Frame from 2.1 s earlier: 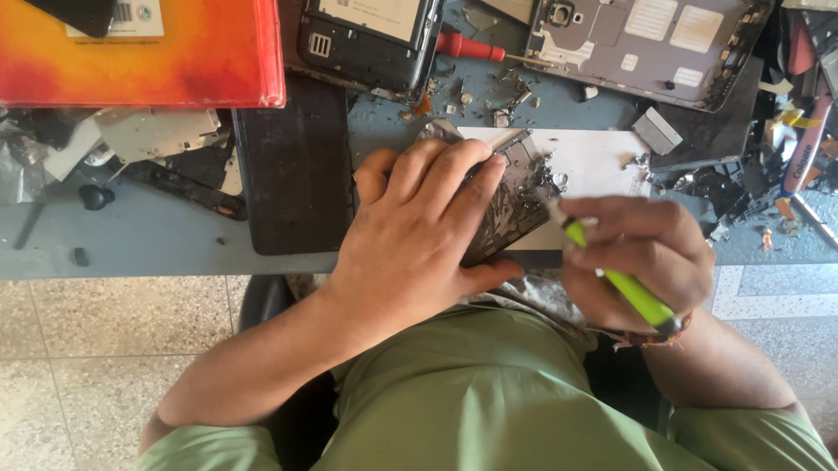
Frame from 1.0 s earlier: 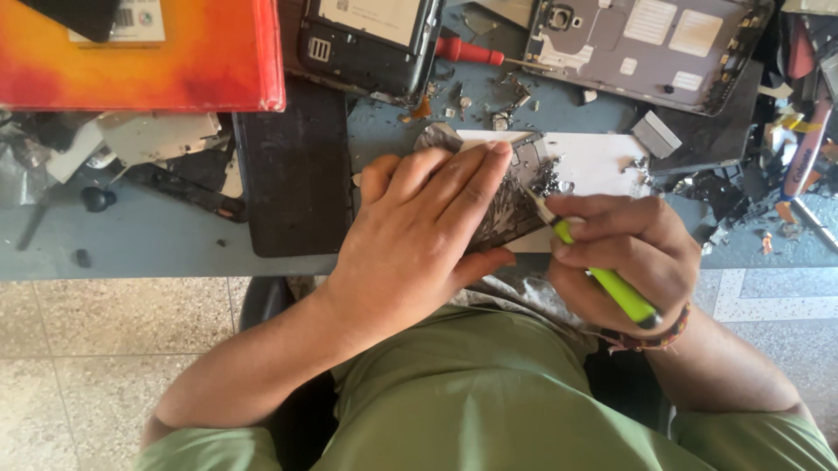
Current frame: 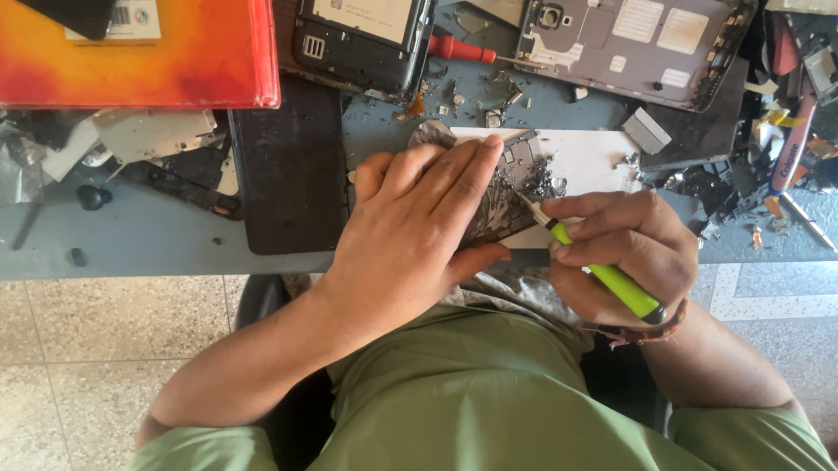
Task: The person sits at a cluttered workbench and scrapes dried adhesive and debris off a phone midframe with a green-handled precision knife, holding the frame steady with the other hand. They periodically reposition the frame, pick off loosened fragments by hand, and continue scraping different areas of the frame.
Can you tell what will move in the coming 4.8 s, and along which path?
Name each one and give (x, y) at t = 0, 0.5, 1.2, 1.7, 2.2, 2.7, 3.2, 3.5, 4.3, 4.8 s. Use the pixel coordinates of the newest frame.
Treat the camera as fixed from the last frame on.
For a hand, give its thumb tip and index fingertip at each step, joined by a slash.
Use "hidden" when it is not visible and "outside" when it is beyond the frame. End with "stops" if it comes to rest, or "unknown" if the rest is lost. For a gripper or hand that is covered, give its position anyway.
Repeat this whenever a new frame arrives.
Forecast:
green-handled precision knife: (596, 263) (579, 240) (574, 239) (575, 255) (572, 238) (569, 240) (571, 239) (575, 243) (576, 236) (582, 243)
right hand: (555, 234)/(571, 253) (553, 237)/(562, 239) (548, 236)/(557, 239) (542, 230)/(552, 245) (541, 237)/(550, 236) (538, 235)/(546, 238) (541, 233)/(549, 235) (543, 227)/(552, 236) (549, 226)/(558, 232) (549, 225)/(560, 236)

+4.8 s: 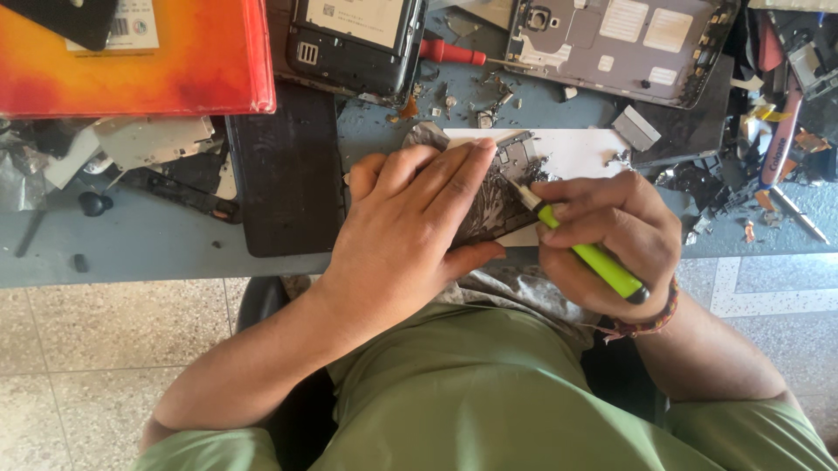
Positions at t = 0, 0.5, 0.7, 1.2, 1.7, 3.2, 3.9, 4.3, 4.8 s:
green-handled precision knife: (577, 241) (576, 235) (572, 231) (580, 238) (576, 237) (582, 264) (584, 245) stops
left hand: (492, 260)/(486, 143) (493, 259)/(485, 144) (492, 259)/(484, 142) (492, 259)/(485, 143) (491, 260)/(487, 143) (497, 250)/(477, 190) (494, 250)/(475, 199) stops
right hand: (544, 223)/(555, 234) (542, 222)/(552, 231) (547, 231)/(555, 233) (543, 222)/(557, 231) (539, 226)/(551, 233) (545, 233)/(562, 249) (552, 218)/(568, 235) (550, 222)/(569, 236) (547, 219)/(563, 230)

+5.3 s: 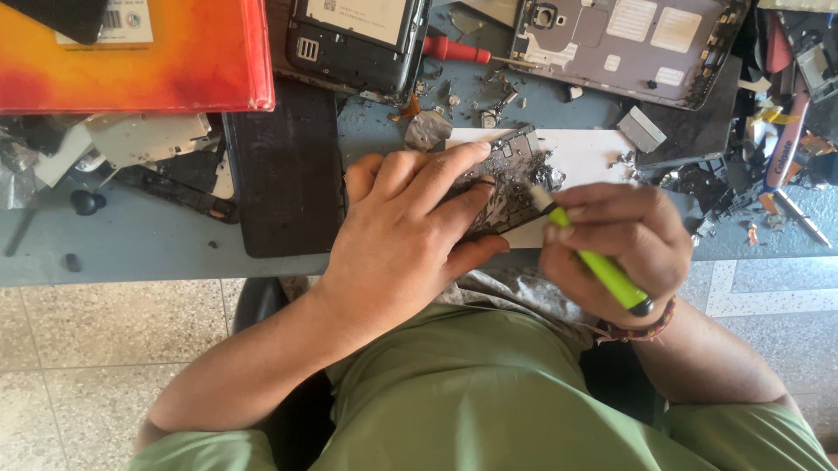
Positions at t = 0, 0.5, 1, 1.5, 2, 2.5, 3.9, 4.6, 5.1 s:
green-handled precision knife: (587, 247) (590, 233) (590, 231) (587, 232) (582, 244) (581, 241) (584, 234) (589, 225) (590, 226)
right hand: (549, 219)/(567, 232) (553, 205)/(570, 213) (552, 211)/(571, 218) (554, 211)/(573, 220) (548, 221)/(565, 231) (543, 222)/(560, 228) (548, 215)/(567, 220) stops

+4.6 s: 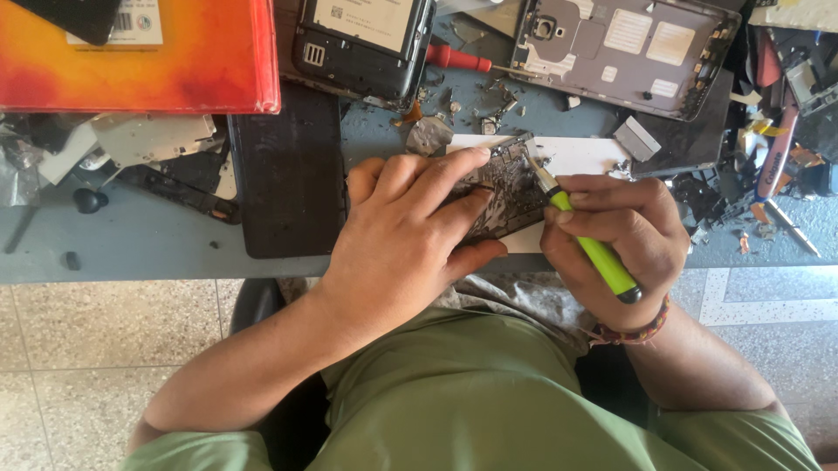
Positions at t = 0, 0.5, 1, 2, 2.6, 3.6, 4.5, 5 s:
green-handled precision knife: (585, 232) (586, 233) (587, 224) (580, 221) (568, 231) (573, 237) (591, 226) (583, 239)
left hand: (492, 255)/(479, 203) (491, 255)/(478, 204) (492, 255)/(478, 202) (487, 243)/(478, 207) (482, 243)/(472, 192) (485, 239)/(478, 186) (487, 242)/(478, 205) (488, 246)/(486, 176)
right hand: (548, 212)/(568, 219) (548, 215)/(568, 223) (551, 207)/(570, 218) (546, 206)/(565, 211) (532, 224)/(551, 227) (540, 225)/(560, 229) (557, 201)/(578, 212) (545, 220)/(566, 218)

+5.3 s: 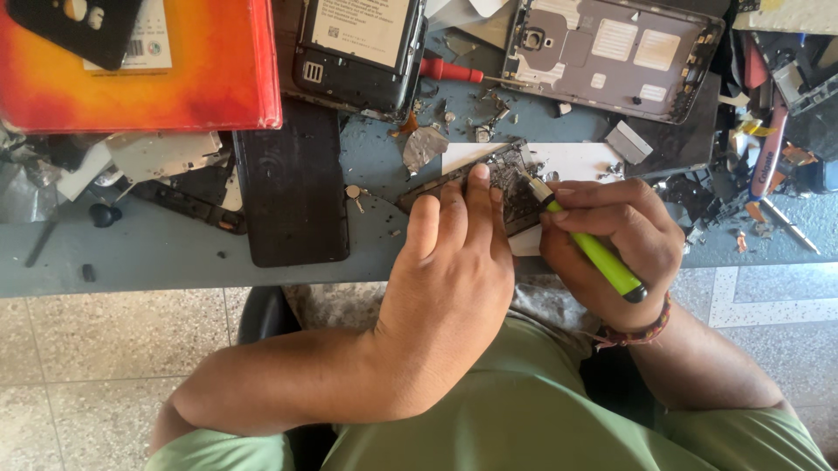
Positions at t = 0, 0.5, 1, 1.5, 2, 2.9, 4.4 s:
left hand: (484, 251)/(477, 185) (483, 252)/(474, 192) (482, 251)/(475, 191) (483, 252)/(476, 186) (484, 251)/(472, 194) (484, 252)/(477, 197) (487, 254)/(474, 202)

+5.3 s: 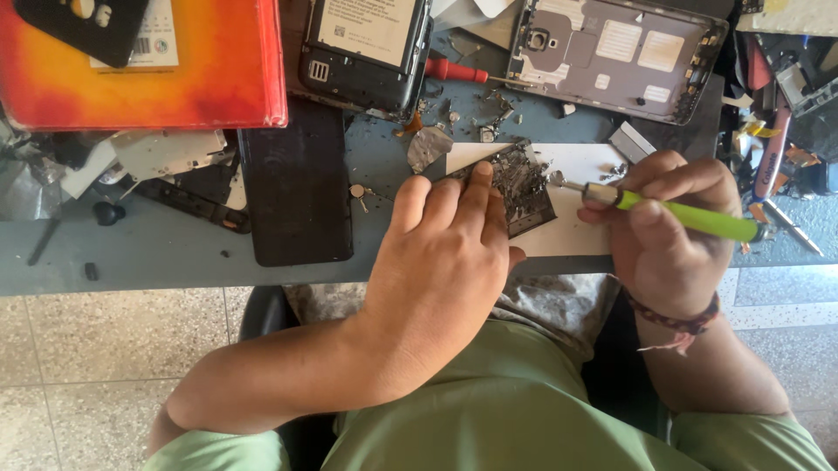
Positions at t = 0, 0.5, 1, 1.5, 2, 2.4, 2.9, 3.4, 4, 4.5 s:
green-handled precision knife: (661, 211) (640, 255) (592, 272) (596, 269) (589, 256) (599, 266) (599, 270) (591, 259) stops
left hand: (510, 253)/(485, 196) (503, 253)/(494, 210) (485, 255)/(480, 209) (486, 249)/(484, 201) stops
right hand: (649, 205)/(654, 201) (606, 239)/(624, 233) (556, 246)/(575, 259) (558, 247)/(581, 255) (557, 230)/(572, 237) (557, 238)/(579, 248) (560, 243)/(583, 251) (552, 240)/(569, 244) stops

